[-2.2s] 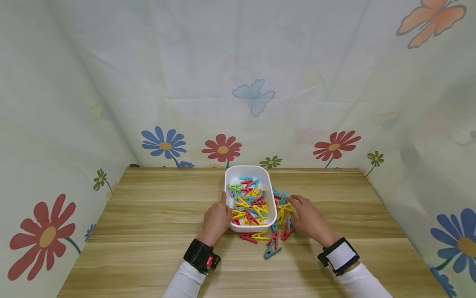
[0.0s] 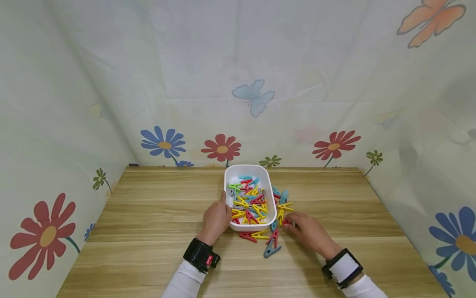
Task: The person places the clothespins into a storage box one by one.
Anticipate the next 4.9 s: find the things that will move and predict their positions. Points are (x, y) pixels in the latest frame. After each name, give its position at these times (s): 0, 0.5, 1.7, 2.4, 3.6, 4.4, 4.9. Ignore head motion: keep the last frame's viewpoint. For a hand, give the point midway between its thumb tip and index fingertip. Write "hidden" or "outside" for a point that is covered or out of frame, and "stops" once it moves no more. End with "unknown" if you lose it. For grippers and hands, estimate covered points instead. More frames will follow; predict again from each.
red clothespin: (287, 222) (274, 200) (229, 200) stops
gray clothespin: (293, 224) (293, 224) (293, 224) (293, 224) (297, 217) (253, 190) (247, 204)
right hand: (287, 221) (274, 200) (274, 186) (295, 215) (297, 212) (256, 191) (260, 185)

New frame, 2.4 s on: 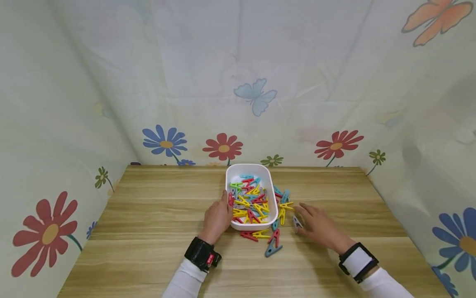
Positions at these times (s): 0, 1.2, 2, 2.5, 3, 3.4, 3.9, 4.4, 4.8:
gray clothespin: (297, 222) (298, 217) (254, 189) (248, 204) stops
light blue clothespin: (286, 196) (286, 196) (286, 196) (286, 196) (286, 196) (285, 200) (284, 208) (289, 198) (274, 184)
right hand: (297, 215) (298, 212) (258, 190) (261, 185) (289, 185) (288, 198) (289, 204) (294, 195) (280, 183)

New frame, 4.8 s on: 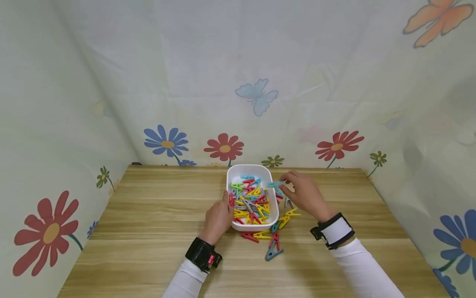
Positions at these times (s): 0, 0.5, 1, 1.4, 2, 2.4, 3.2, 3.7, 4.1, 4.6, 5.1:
light blue clothespin: (275, 185) (252, 186) (252, 199) (252, 199) (252, 199) (252, 199) hidden hidden hidden hidden hidden
yellow clothespin: (292, 213) (292, 213) (292, 213) (292, 213) (292, 213) (294, 216) (265, 183) (254, 192) stops
right hand: (282, 184) (259, 183) (266, 182) (285, 191) (294, 211) (297, 214) (268, 184) (252, 186) (269, 184) (290, 200) (285, 219)

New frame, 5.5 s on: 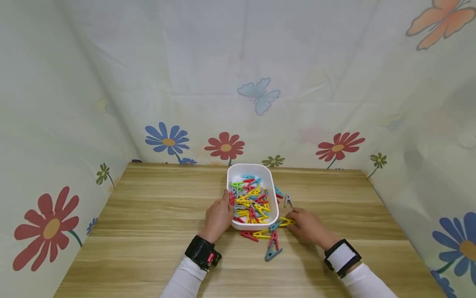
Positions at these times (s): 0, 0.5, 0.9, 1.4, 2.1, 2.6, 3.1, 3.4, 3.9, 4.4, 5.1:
yellow clothespin: (286, 222) (289, 189) (262, 180) hidden hidden hidden hidden hidden hidden hidden hidden
gray clothespin: (288, 200) (288, 200) (288, 200) (288, 200) (288, 200) (289, 201) (296, 200) (291, 179) (258, 171) hidden hidden
right hand: (288, 219) (290, 190) (266, 182) (255, 180) (286, 181) (289, 200) (293, 199) (290, 181) (260, 175) (249, 176) (275, 204)

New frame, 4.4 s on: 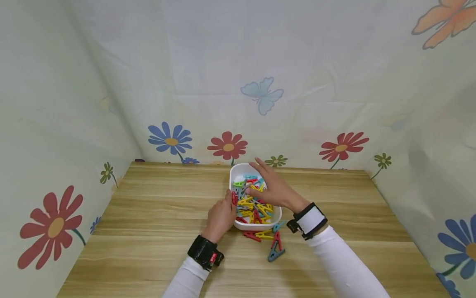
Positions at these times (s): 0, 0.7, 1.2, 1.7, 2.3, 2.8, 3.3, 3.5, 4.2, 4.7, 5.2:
dark teal clothespin: (274, 254) (274, 254) (274, 254) (278, 259) (272, 217) (258, 184) (252, 194) stops
light blue clothespin: (277, 227) (277, 227) (277, 227) (277, 227) (277, 227) (277, 227) (277, 227) (277, 227) (277, 227) (280, 228) (296, 203)
right hand: (252, 176) (279, 205) (276, 252) (279, 254) (273, 217) (260, 185) (265, 179) (276, 177) (288, 206) (289, 226) (304, 204)

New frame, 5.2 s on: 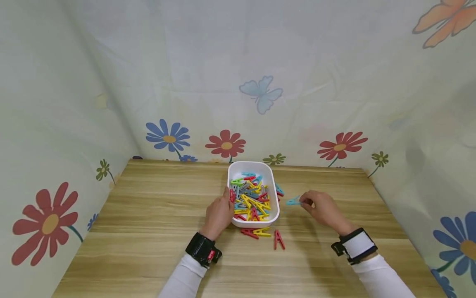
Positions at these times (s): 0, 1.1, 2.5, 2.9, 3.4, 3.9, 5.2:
light blue clothespin: (294, 202) (236, 193) stops
red clothespin: (278, 240) (278, 240) (282, 240) (283, 237) (272, 193) (264, 181) (261, 190)
right hand: (301, 202) (258, 181) (278, 251) (280, 241) (268, 192) (263, 179) (247, 262)

